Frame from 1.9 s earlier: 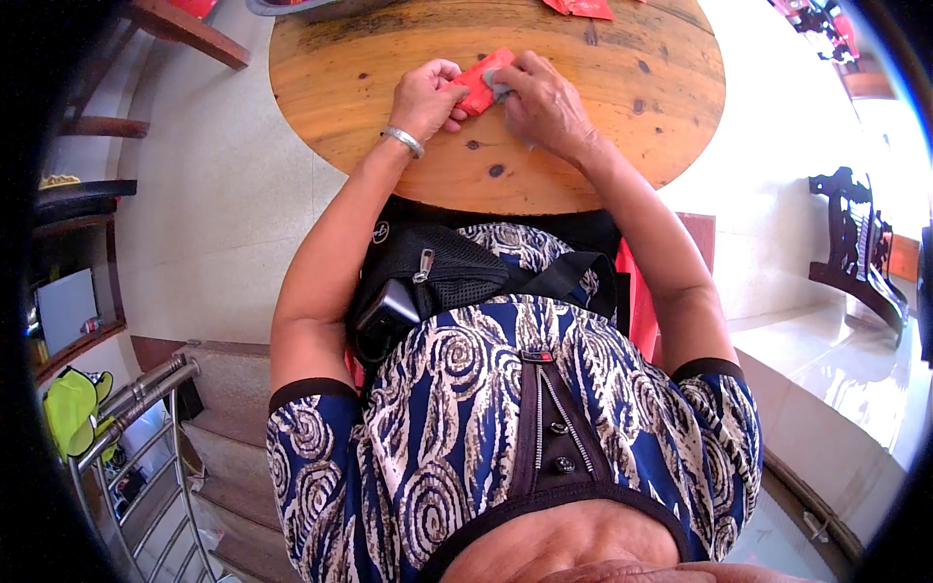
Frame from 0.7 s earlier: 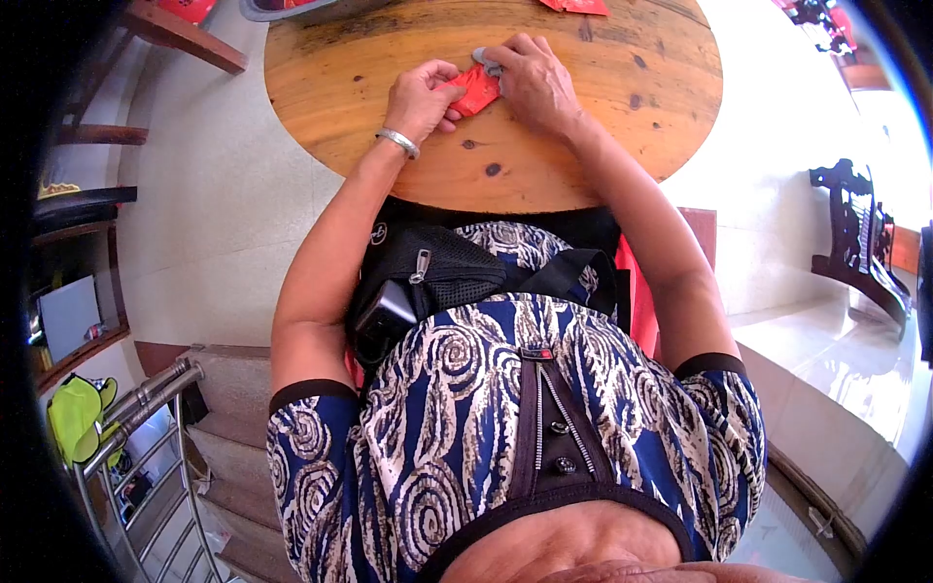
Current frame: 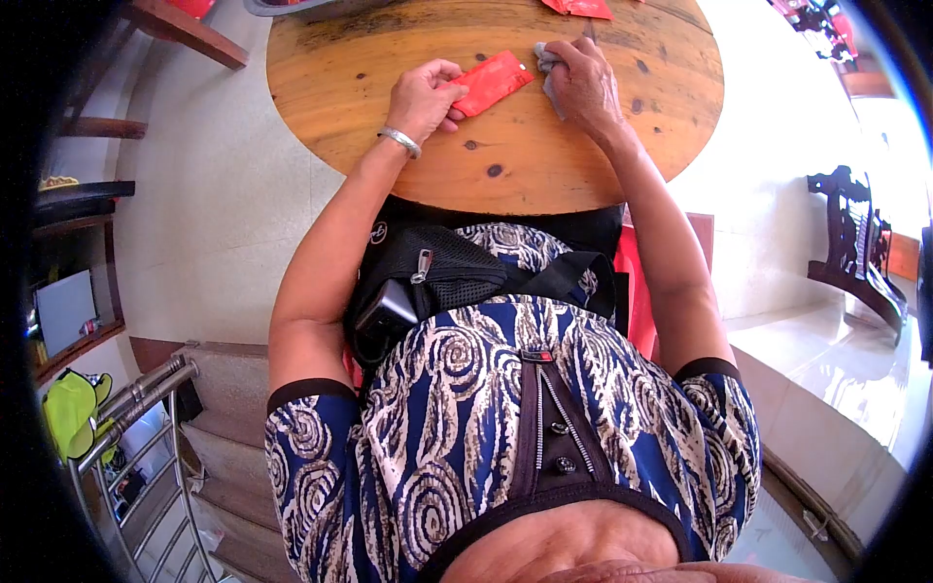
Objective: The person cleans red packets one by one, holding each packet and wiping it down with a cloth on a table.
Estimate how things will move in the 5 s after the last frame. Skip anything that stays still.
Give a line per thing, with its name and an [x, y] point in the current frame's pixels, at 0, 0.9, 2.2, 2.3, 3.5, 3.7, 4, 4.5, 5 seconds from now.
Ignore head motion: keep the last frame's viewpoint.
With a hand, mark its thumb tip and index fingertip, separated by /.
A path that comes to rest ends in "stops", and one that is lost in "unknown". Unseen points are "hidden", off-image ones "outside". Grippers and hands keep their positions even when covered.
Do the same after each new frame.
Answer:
red packet: [490, 82] [482, 86] [479, 89] [484, 86] [483, 84] [487, 82] [489, 82] [474, 93] [484, 85]
gray cloth: [548, 69] [505, 75] [497, 70] [509, 69] [517, 87] [522, 77] [551, 68] [482, 74] [508, 63]
right hand: [554, 67]/[547, 49] [511, 66]/[498, 52] [507, 72]/[494, 57] [513, 67]/[500, 51] [522, 79]/[514, 64] [530, 70]/[523, 57] [558, 56]/[551, 41] [498, 86]/[481, 70] [519, 64]/[506, 54]

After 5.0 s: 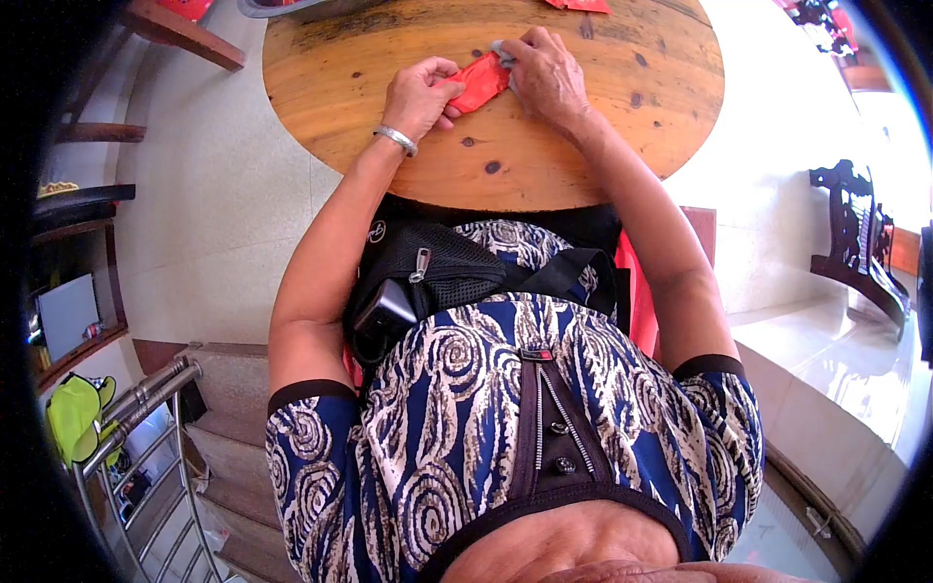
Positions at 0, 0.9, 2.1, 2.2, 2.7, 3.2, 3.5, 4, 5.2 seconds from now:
red packet: [481, 82] [490, 69] [484, 69] [482, 72] [463, 105] [481, 84] [491, 81] [470, 96] [495, 81]
gray cloth: [504, 58] [549, 43] [553, 64] [554, 61] [465, 87] [506, 75] [530, 63] [491, 91] [552, 68]
right hand: [516, 60]/[502, 49] [542, 51]/[547, 27] [566, 59]/[560, 37] [571, 60]/[564, 41] [478, 90]/[458, 73] [512, 63]/[499, 46] [537, 56]/[527, 39] [505, 82]/[484, 63] [567, 54]/[556, 35]

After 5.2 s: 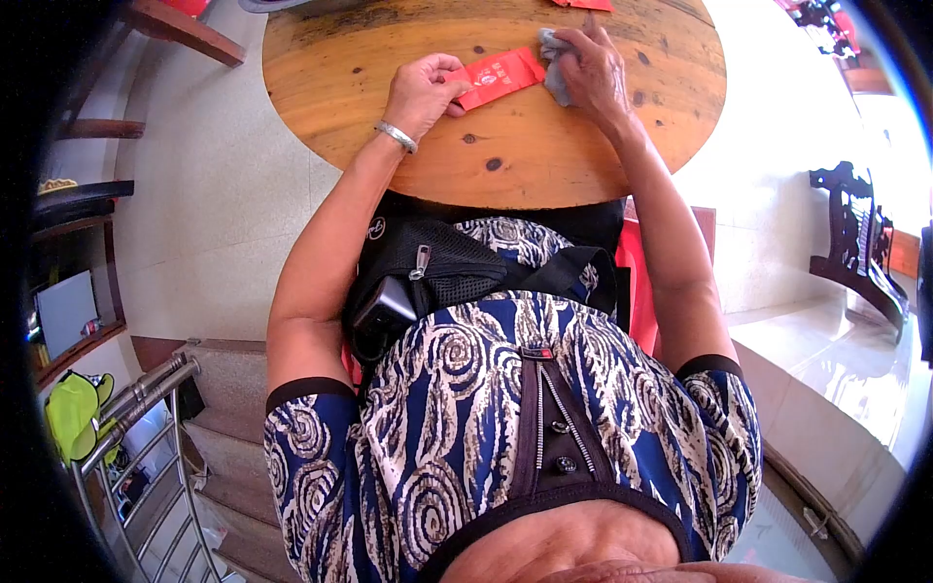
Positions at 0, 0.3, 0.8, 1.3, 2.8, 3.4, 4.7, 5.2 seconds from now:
red packet: [497, 77] [463, 101] [485, 81] [495, 77] [495, 77] [471, 88] [482, 82] [483, 83]
gray cloth: [554, 66] [484, 98] [516, 76] [546, 66] [544, 70] [490, 81] [511, 85] [513, 84]
right hand: [569, 52]/[559, 33] [494, 90]/[478, 72] [520, 61]/[509, 47] [558, 51]/[549, 35] [553, 53]/[544, 36] [501, 76]/[488, 60] [516, 70]/[504, 54] [517, 70]/[505, 50]

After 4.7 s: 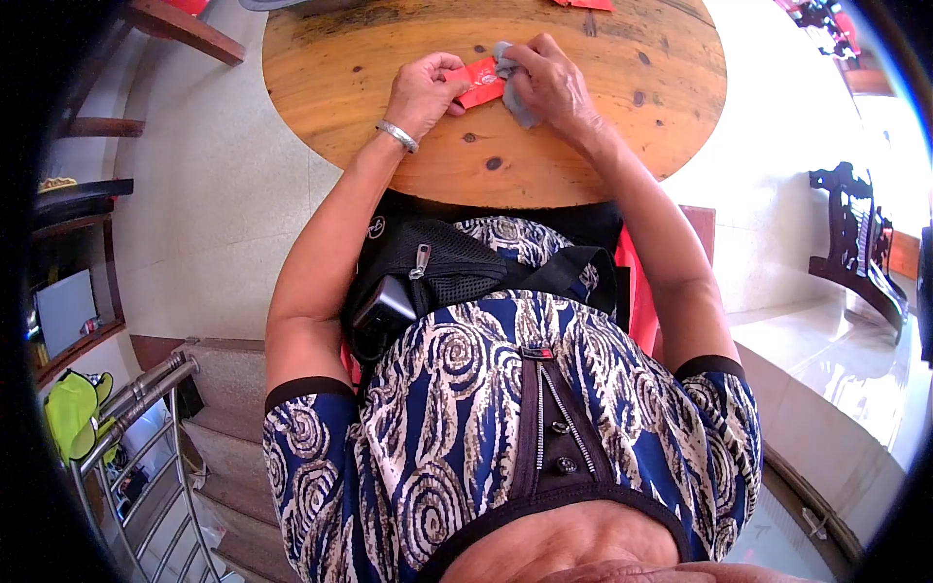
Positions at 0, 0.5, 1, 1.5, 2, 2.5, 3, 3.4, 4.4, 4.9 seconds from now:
red packet: [483, 82] [483, 82] [485, 81] [476, 84] [471, 83] [487, 64] [488, 65] [486, 80] [494, 53] [481, 74]
gray cloth: [512, 85] [513, 84] [517, 83] [506, 96] [501, 103] [500, 112] [496, 114] [527, 96] [554, 98] [554, 98]
left hand: [470, 78]/[466, 67] [471, 77]/[467, 66] [471, 80]/[467, 67] [471, 78]/[467, 68] [471, 76]/[468, 67] [472, 75]/[468, 68] [473, 74]/[469, 68] [469, 78]/[468, 67] [455, 50]/[457, 29] [444, 43]/[446, 25]
right hand: [517, 70]/[505, 53] [518, 70]/[506, 50] [522, 68]/[514, 51] [511, 77]/[500, 62] [507, 87]/[494, 69] [502, 97]/[486, 80] [500, 99]/[481, 83] [528, 78]/[519, 62] [556, 41]/[559, 24] [518, 87]/[512, 89]

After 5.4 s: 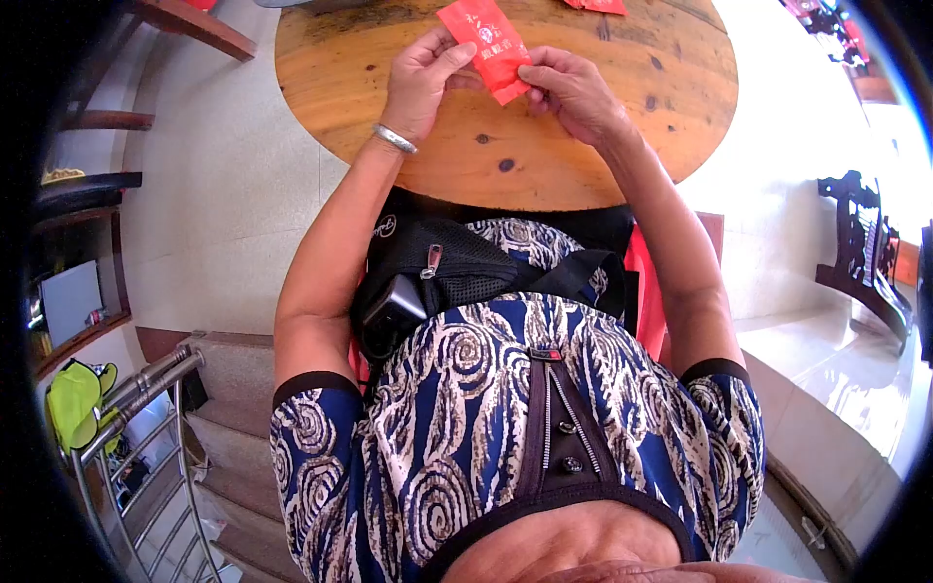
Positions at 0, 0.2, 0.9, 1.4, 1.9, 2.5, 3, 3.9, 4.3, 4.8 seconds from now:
red packet: [488, 47] [489, 44] outside outside hidden hidden hidden hidden hidden hidden
gray cloth: [570, 102] [570, 102] [570, 102] [570, 102] [570, 102] [570, 102] [570, 102] [479, 88] [508, 85] [572, 64]
red packet: [596, 4] [596, 4] [596, 4] [596, 4] [596, 4] outside [483, 60] [539, 60] [486, 82] [516, 74]
left hand: [463, 38]/[475, 33] [469, 43]/[476, 41] [473, 65]/[475, 64] [475, 68]/[475, 65] [474, 68]/[475, 65] [474, 62]/[476, 62] [470, 62]/[469, 66] [482, 76]/[480, 76] stops
right hand: [521, 70]/[511, 72] [521, 68]/[510, 69] [522, 14]/[515, 23] outside outside [549, 20]/outside [516, 65]/[505, 25] [491, 77]/[483, 58] [515, 71]/[503, 56] [581, 48]/[573, 28]

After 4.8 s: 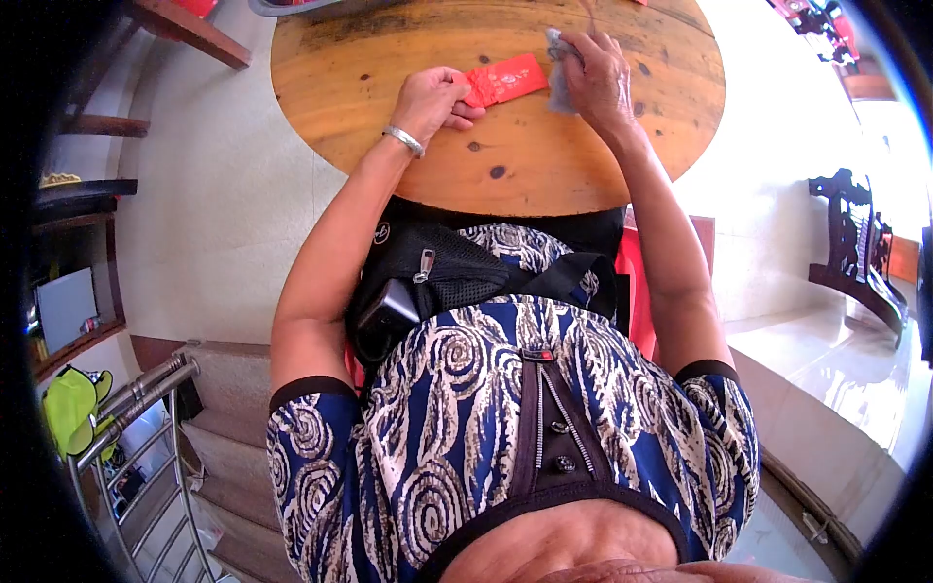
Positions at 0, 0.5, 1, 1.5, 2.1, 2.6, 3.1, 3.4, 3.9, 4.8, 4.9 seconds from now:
gray cloth: [560, 70] [484, 93] [515, 98] [548, 71] [493, 86] [536, 79] [521, 73] [492, 70] [549, 72] [496, 87] [501, 78]
red packet: [506, 80] [560, 68] [501, 79] [512, 71] [488, 80] [508, 81] [492, 84] [482, 86] [508, 81] [482, 88] [485, 87]
right hand: [569, 54]/[561, 35] [485, 96]/[471, 76] [512, 87]/[501, 74] [550, 61]/[543, 42] [493, 81]/[482, 61] [541, 66]/[531, 53] [530, 63]/[517, 43] [501, 80]/[487, 64] [557, 69]/[547, 48] [506, 86]/[492, 69] [512, 84]/[500, 67]

